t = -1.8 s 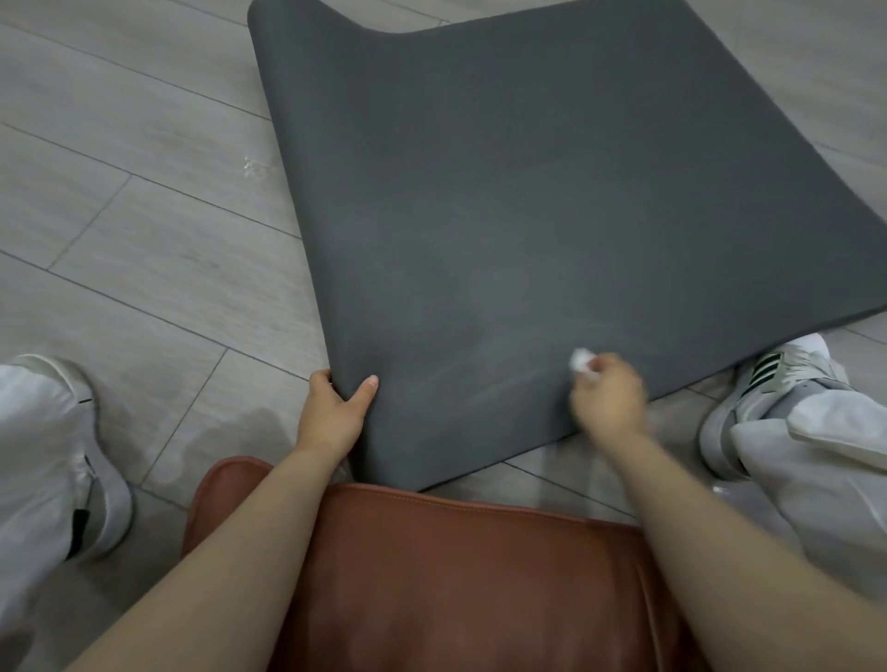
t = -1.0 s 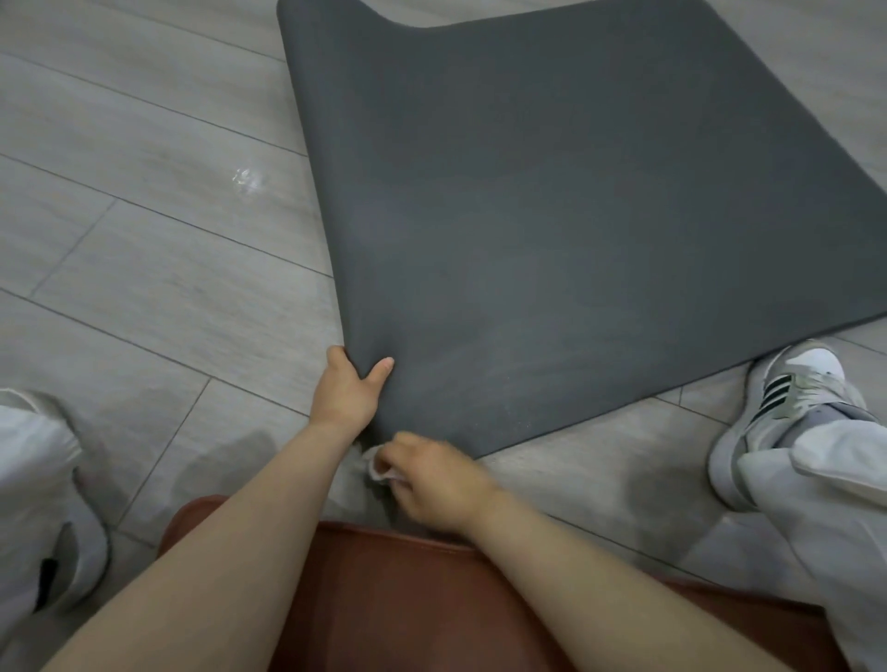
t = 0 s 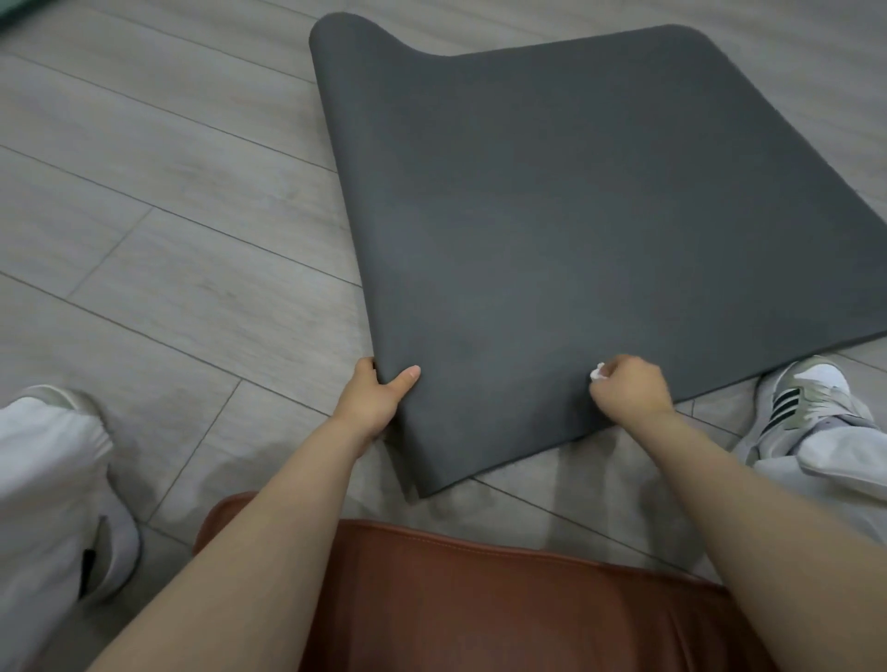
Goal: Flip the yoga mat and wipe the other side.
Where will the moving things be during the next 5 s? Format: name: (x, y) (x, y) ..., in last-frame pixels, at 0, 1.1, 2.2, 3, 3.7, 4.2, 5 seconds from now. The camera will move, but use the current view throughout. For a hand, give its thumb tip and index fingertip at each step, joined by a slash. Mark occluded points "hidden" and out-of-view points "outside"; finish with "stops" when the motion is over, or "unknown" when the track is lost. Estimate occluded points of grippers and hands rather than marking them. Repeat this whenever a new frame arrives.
dark gray yoga mat: (575, 236) (559, 220) (566, 230) (552, 234) (554, 243) (571, 237) (523, 244)
crumpled white wipe: (599, 373) (418, 292) (488, 401) (461, 280) (479, 347) (505, 247) (443, 398)
left hand: (417, 365)/(392, 360) (391, 334)/(378, 327) (419, 369)/(374, 336) (412, 390)/(365, 355) (412, 389)/(368, 356) (416, 384)/(370, 353) (294, 365)/(290, 314)
right hand: (604, 373)/(604, 376) (436, 300)/(429, 300) (502, 403)/(484, 383) (476, 298)/(474, 294) (492, 356)/(501, 358) (518, 257)/(512, 242) (464, 393)/(454, 384)

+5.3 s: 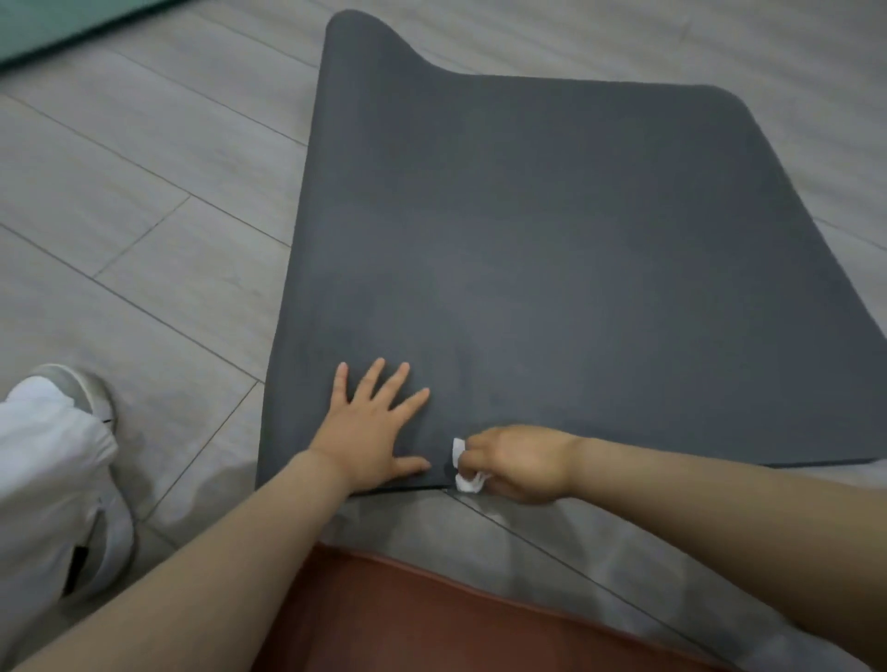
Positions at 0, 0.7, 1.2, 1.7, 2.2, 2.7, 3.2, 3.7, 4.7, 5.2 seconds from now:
dark gray yoga mat: (554, 270) (550, 266) (560, 261) (537, 283) (530, 289) (528, 290) (524, 286) (532, 291) (571, 299) (544, 288)
crumpled white wipe: (466, 468) (490, 438) (467, 304) (454, 326) (521, 551) (500, 450) (525, 485) (518, 268) (554, 461) (479, 406)
left hand: (433, 455)/(427, 377) (406, 449)/(436, 392) (407, 435)/(459, 402) (384, 488)/(437, 465) (376, 506)/(433, 474) (375, 504)/(434, 472) (376, 508)/(436, 475) (364, 498)/(435, 478) (354, 441)/(447, 439) (267, 383)/(359, 385)
right hand: (487, 479)/(471, 472) (513, 442)/(496, 441) (497, 306)/(486, 294) (477, 333)/(467, 321) (549, 539)/(535, 540) (511, 435)/(495, 431) (555, 491)/(539, 492) (539, 278)/(539, 260) (580, 498)/(569, 475) (512, 457)/(500, 412)

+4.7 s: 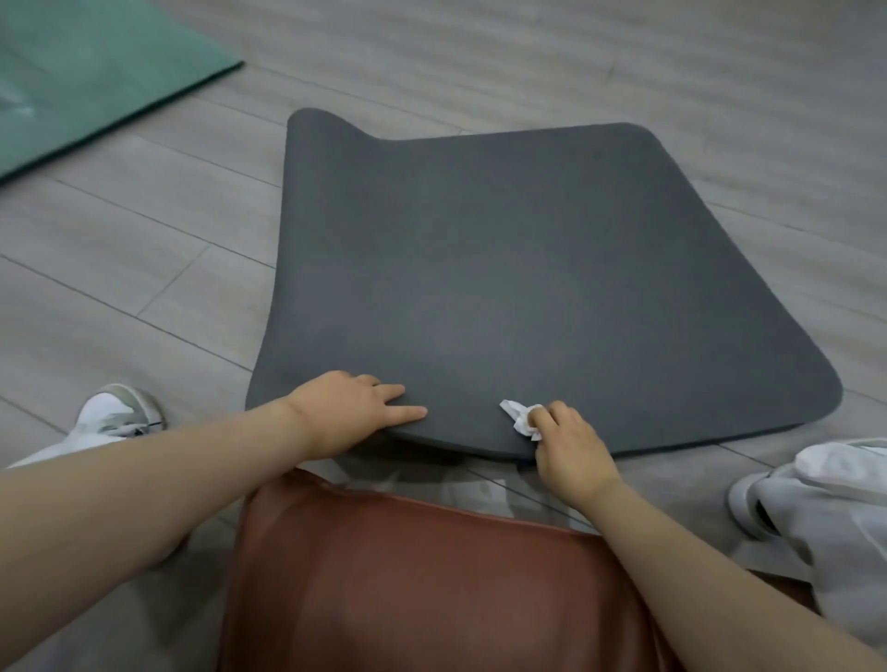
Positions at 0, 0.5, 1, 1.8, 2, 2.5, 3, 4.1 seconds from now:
dark gray yoga mat: (513, 284) (492, 278) (433, 289) (454, 294) (447, 291) (440, 285) stops
crumpled white wipe: (523, 417) (458, 379) (339, 379) (456, 411) (469, 369) (389, 294) (635, 321) (450, 303)
left hand: (361, 407)/(432, 400) (293, 367)/(362, 364) (291, 421)/(306, 353) (300, 404)/(322, 380) (326, 432)/(327, 417) (390, 396)/(372, 332) stops
right hand: (545, 442)/(536, 428) (488, 416)/(476, 382) (352, 416)/(347, 379) (482, 419)/(467, 407) (497, 378)/(476, 370) (400, 304)/(396, 296) (641, 336)/(645, 333) (461, 312)/(456, 306)

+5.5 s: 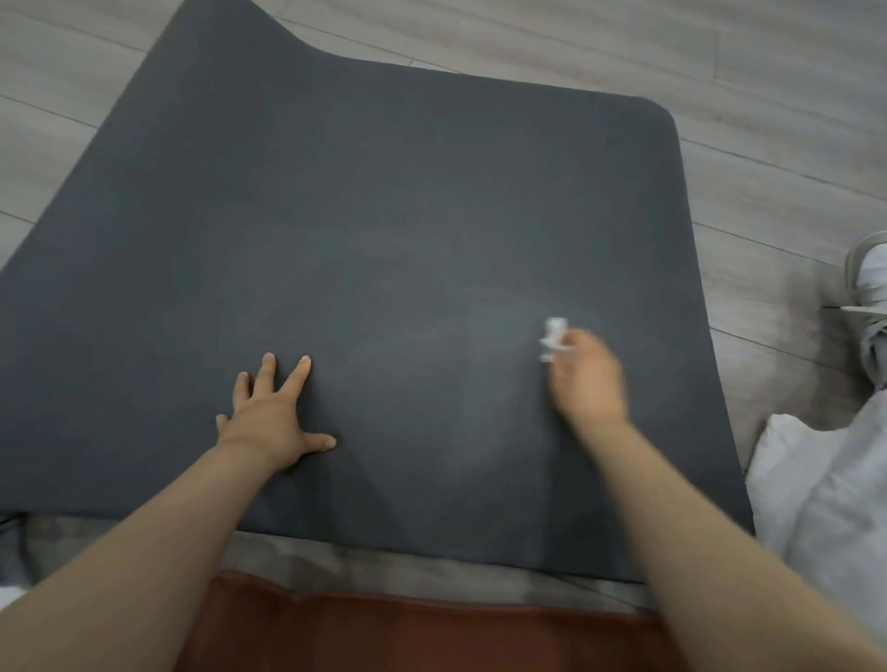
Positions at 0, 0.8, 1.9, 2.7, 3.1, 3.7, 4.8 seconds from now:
crumpled white wipe: (554, 338) (730, 442) (357, 423) (562, 438) (381, 447) (565, 437) (503, 476)
left hand: (335, 439)/(303, 354) (335, 439)/(304, 356) (352, 517)/(312, 413) (354, 518)/(296, 412) (347, 516)/(296, 413) (353, 518)/(298, 412) (320, 543)/(304, 431)
right hand: (564, 348)/(561, 364) (730, 450)/(745, 453) (377, 441)/(370, 411) (571, 450)/(575, 458) (397, 474)/(397, 443) (559, 455)/(561, 446) (514, 487)/(520, 483)

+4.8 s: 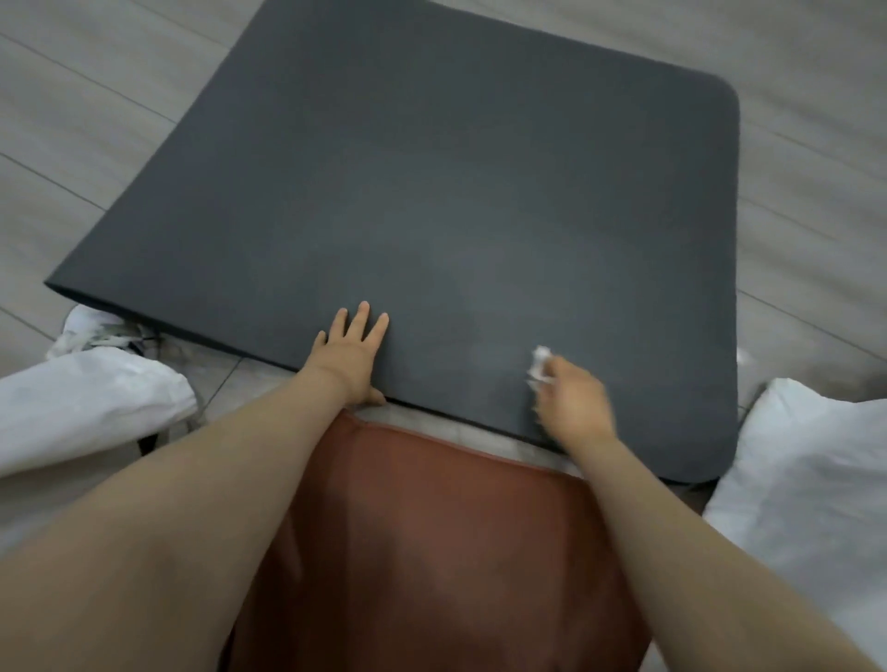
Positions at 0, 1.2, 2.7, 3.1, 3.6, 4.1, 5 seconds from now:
crumpled white wipe: (539, 369) (384, 375) (605, 415) (453, 406) (487, 222) (579, 207) (536, 421)
left hand: (384, 399)/(381, 311) (384, 390)/(387, 317) (390, 397)/(387, 317) (404, 375)/(386, 315) (409, 380)/(383, 316) stops
right hand: (548, 376)/(552, 377) (390, 388)/(389, 383) (604, 404)/(609, 415) (480, 431)/(467, 426) (495, 234)/(488, 235) (581, 215)/(579, 216) (550, 430)/(552, 430)

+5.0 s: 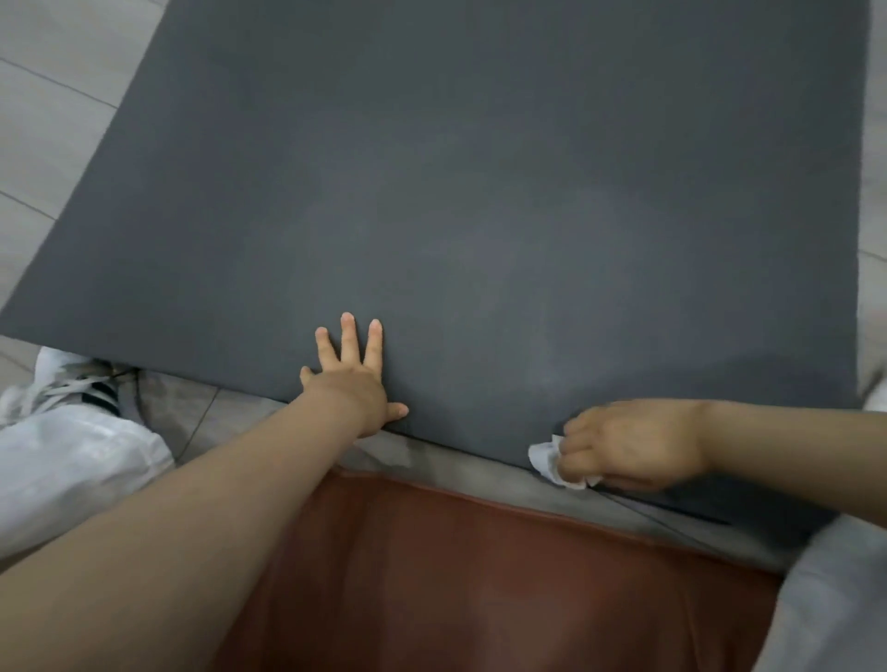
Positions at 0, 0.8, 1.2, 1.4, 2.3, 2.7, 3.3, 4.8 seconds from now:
crumpled white wipe: (557, 464) (591, 350) (608, 388) (620, 460) (755, 198) (708, 359) (745, 386) (803, 404)
left hand: (405, 404)/(369, 319) (535, 417)/(521, 299) (533, 416)/(519, 299) (534, 418)/(520, 299) (539, 420)/(523, 299) (541, 419)/(523, 296) (546, 420)/(528, 295) (542, 416)/(522, 304)
right hand: (576, 478)/(577, 478) (613, 366)/(602, 363) (633, 413)/(626, 413) (666, 464)/(648, 460) (760, 224)/(756, 219) (738, 376)/(724, 371) (781, 405)/(766, 399) (823, 415)/(814, 409)

